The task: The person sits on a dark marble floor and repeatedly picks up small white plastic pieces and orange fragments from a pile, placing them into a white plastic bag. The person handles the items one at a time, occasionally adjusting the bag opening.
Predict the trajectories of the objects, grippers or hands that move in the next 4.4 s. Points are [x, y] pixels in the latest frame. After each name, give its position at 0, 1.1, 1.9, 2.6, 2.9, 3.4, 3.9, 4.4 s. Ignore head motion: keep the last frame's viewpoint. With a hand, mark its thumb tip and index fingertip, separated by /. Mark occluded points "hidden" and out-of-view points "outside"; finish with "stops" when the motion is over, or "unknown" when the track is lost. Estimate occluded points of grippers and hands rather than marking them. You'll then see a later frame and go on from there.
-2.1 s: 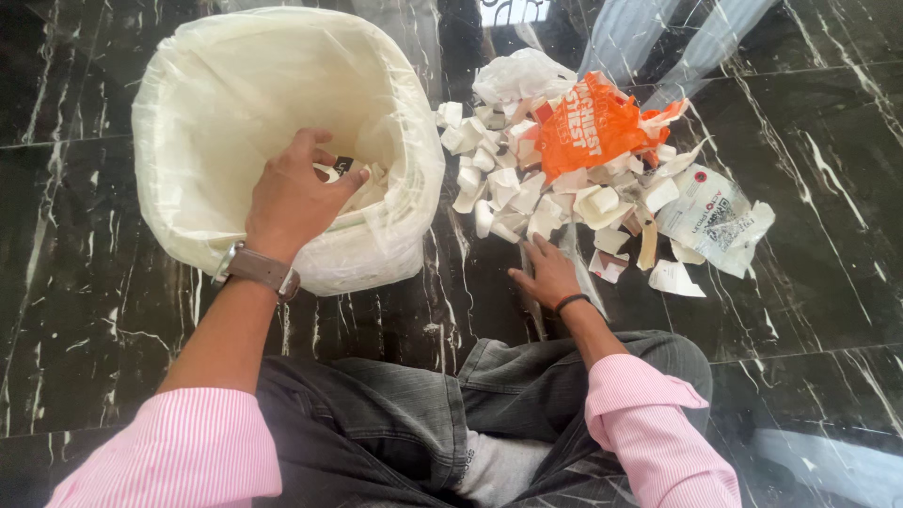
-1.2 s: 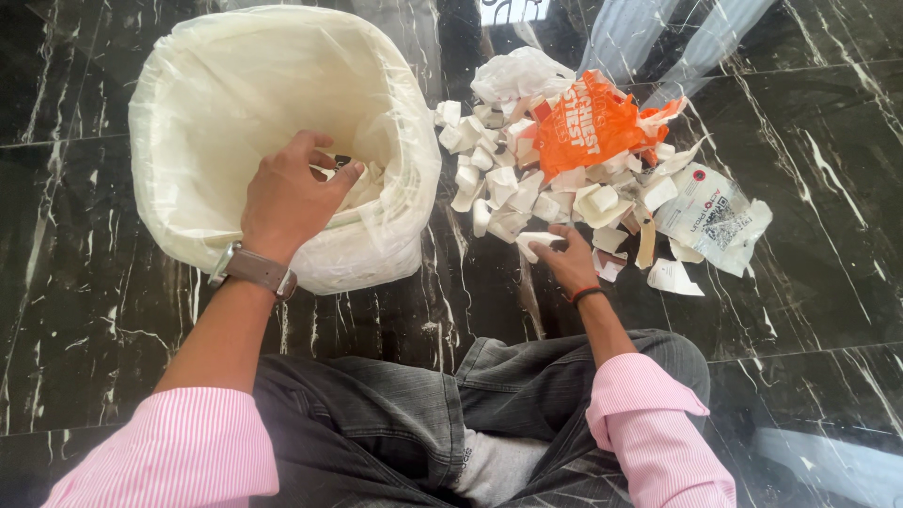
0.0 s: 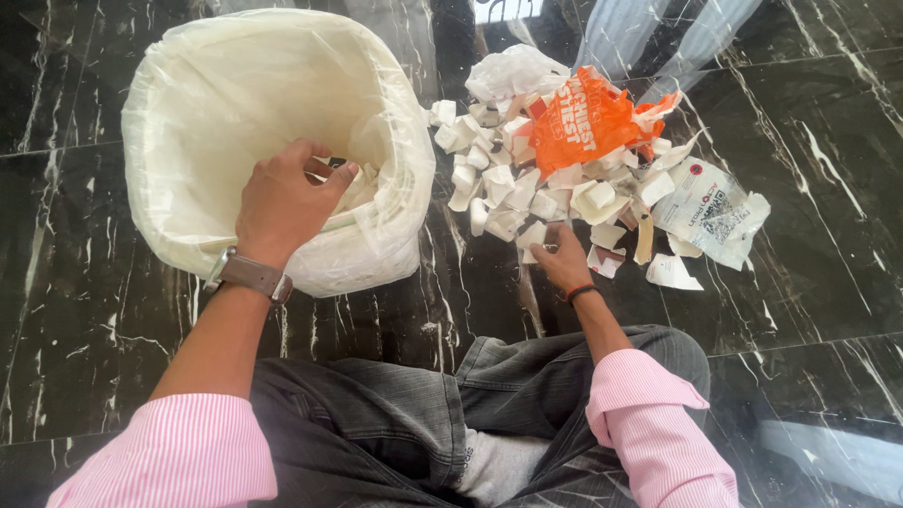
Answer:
white plastic piece: [532, 236] hidden [321, 166] [324, 164] hidden hidden hidden hidden
small white plastic piece: [529, 257] [529, 257] [529, 257] [529, 257] [532, 247] [531, 247] [476, 146] [308, 114]
left hand: [353, 168]/[327, 159] [348, 167]/[326, 163] [330, 173]/[328, 153] [350, 174]/[294, 117] [359, 171]/[323, 148] [358, 171]/[333, 165] [357, 174]/[330, 163] [354, 181]/[290, 105]
right hand: [532, 243]/[545, 226] [513, 207]/[498, 191] [319, 160]/[322, 147] [536, 243]/[550, 220] [526, 257]/[540, 236] [528, 254]/[539, 243] [479, 152]/[490, 145] [323, 124]/[336, 111]

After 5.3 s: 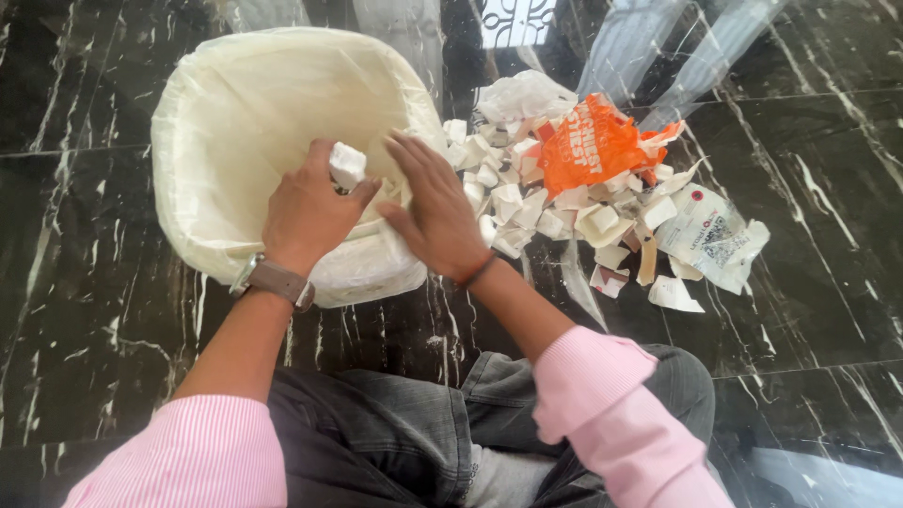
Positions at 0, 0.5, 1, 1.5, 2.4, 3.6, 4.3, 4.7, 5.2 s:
cream and orange plastic piece: [600, 224] [600, 224] [606, 232] [603, 210] [560, 245] [569, 249] [500, 151] [345, 144] [344, 160]
left hand: [378, 181]/[341, 150] [387, 185]/[349, 181] [391, 185]/[351, 182] [389, 188]/[338, 138] [384, 183]/[356, 171] [384, 180]/[356, 170] [384, 186]/[343, 144] [371, 183]/[331, 110] [355, 164]/[346, 163]
right hand: [385, 206]/[397, 144] [601, 261]/[622, 248] [588, 266]/[601, 266] [581, 252]/[609, 236] [563, 261]/[582, 270] [570, 254]/[578, 237] [521, 166]/[515, 144] [368, 156]/[351, 120] [402, 213]/[417, 157]

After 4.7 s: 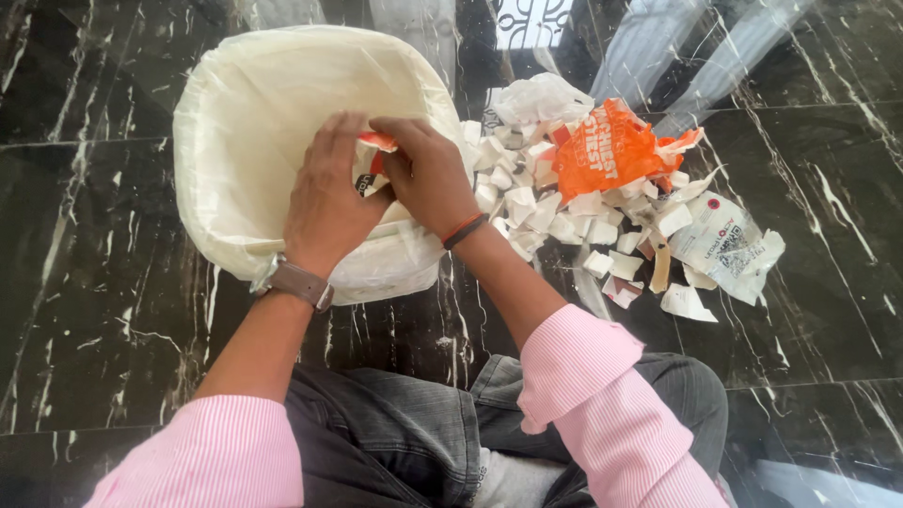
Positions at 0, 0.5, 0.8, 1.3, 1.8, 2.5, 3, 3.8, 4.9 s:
cream and orange plastic piece: [375, 143] [371, 158] [378, 167] [388, 216] stops
white plastic cup piece: [598, 262] [598, 262] [598, 267] [595, 236] [427, 116] [375, 161] hidden hidden hidden
white piece with blue mark: [625, 265] [625, 265] [625, 265] [625, 265] [625, 265] [625, 265] [622, 258] hidden [599, 239]
left hand: [394, 182]/[358, 107] [379, 162]/[369, 161] [396, 182]/[344, 117] [396, 183]/[360, 143] [405, 186]/[351, 118] [389, 172]/[351, 129] [396, 182]/[359, 137] [396, 177]/[367, 154] [394, 173]/[372, 158]
right hand: [392, 154]/[377, 118] [425, 214]/[443, 158] [586, 269]/[610, 238] [579, 250]/[603, 227] [409, 141]/[439, 91] [505, 223]/[523, 186] [618, 275]/[624, 264] [620, 257]/[626, 257] [577, 237]/[581, 238]

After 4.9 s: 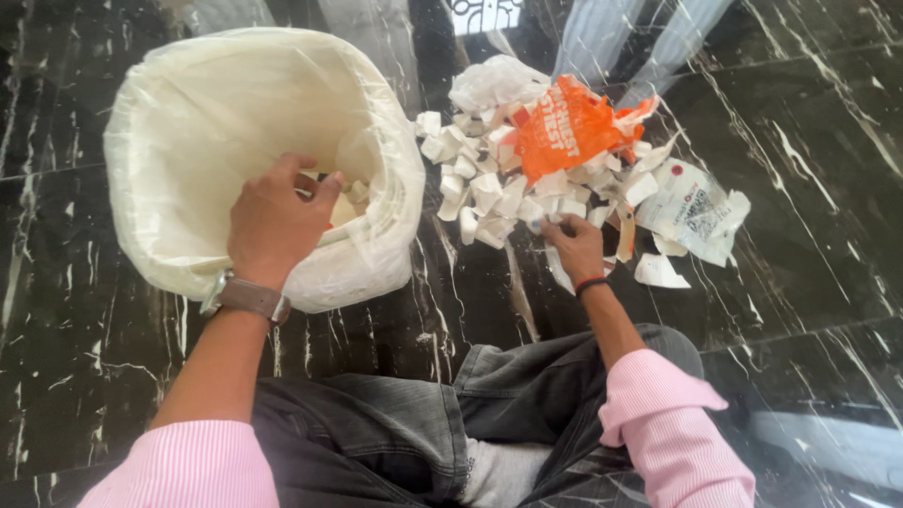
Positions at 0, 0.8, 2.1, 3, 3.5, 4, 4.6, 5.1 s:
white piece with blue mark: [560, 223] [313, 181] hidden hidden hidden hidden hidden hidden
orange and tan plastic fragment: [625, 237] [625, 237] [635, 220] [587, 224] [499, 157] [307, 128] [302, 164] [300, 180]
left hand: [338, 179]/[315, 165] [348, 183]/[327, 154] [344, 189]/[316, 164] [339, 186]/[317, 173] [340, 184]/[309, 151] [343, 190]/[291, 105] [331, 186]/[283, 136] [346, 189]/[310, 161]
right hand: [543, 223]/[547, 224] [345, 172]/[357, 141] [605, 237]/[614, 231] [592, 229]/[592, 215] [506, 175]/[511, 153] [312, 149]/[299, 122] [493, 220]/[509, 184] [593, 258]/[619, 248]

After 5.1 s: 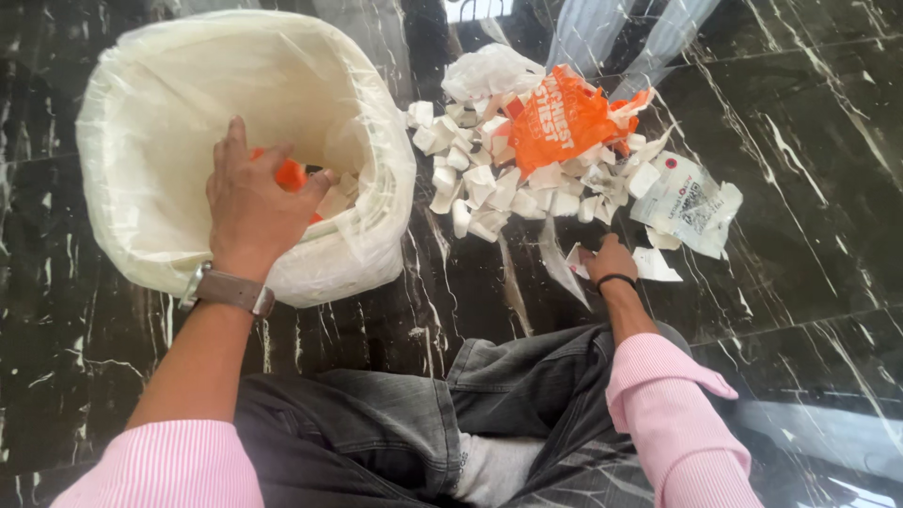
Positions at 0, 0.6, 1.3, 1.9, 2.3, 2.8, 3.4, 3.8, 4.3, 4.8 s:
white and maroon plastic piece: [580, 260] [550, 220] [292, 158] [291, 172] [297, 168] hidden hidden hidden hidden hidden
angular white plastic piece: [655, 265] [655, 265] [655, 265] [655, 265] [632, 253] [609, 240] [575, 222] [570, 219] [565, 211] [513, 105]
left hand: [330, 180]/[291, 150] [322, 173]/[295, 162] [320, 181]/[279, 114] [314, 167]/[293, 163] [325, 176]/[277, 139] [325, 177]/[300, 160] [326, 174]/[302, 156] [324, 174]/[313, 177] [323, 174]/[311, 175] [328, 181]/[316, 188]
right hand: [580, 250]/[606, 240] [557, 214]/[560, 197] [311, 166]/[305, 150] [401, 193]/[411, 142] [625, 249]/[658, 235] [608, 247]/[622, 228] [567, 228]/[580, 208] [563, 219]/[561, 215] [578, 209]/[569, 232] [529, 141]/[505, 144]

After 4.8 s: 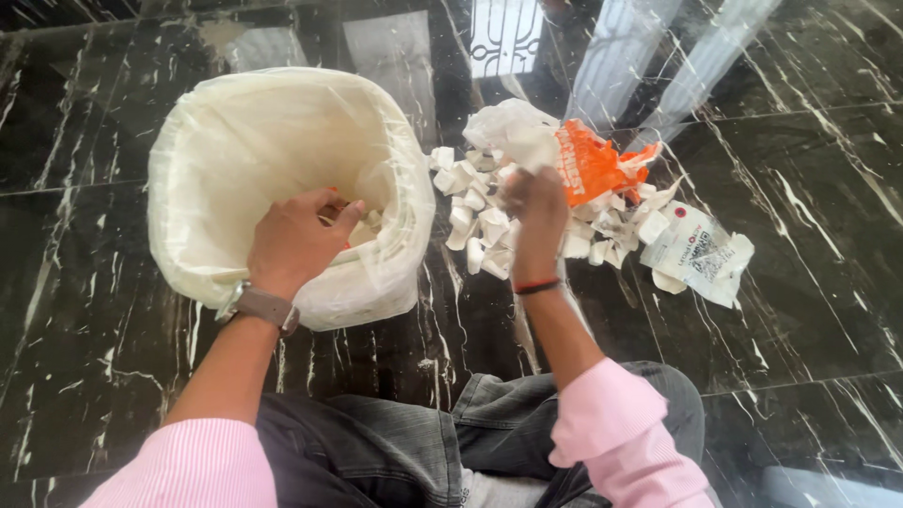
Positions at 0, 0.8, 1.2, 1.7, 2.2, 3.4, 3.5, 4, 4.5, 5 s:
white plastic chunk: hidden hidden [601, 249] [620, 238] [601, 232] [450, 147] [377, 150] hidden hidden hidden
small white plastic chunk: hidden hidden hidden [592, 253] [592, 253] [592, 253] [592, 253] [592, 253] [593, 253] [580, 226]
left hand: [359, 206]/[348, 212] [361, 204]/[344, 211] [359, 203]/[345, 207] [359, 203]/[345, 206] [357, 204]/[343, 206] [361, 204]/[337, 185] [361, 205]/[322, 162] [357, 200]/[335, 186] [360, 203]/[341, 194] [360, 198]/[341, 191]
right hand: [546, 178]/[523, 180] [541, 270]/[553, 236] [587, 256]/[609, 238] [604, 237]/[622, 224] [593, 237]/[599, 229] [446, 168]/[463, 127] [378, 176]/[394, 117] [534, 229]/[545, 199] [587, 260]/[596, 240] [592, 226]/[584, 211]

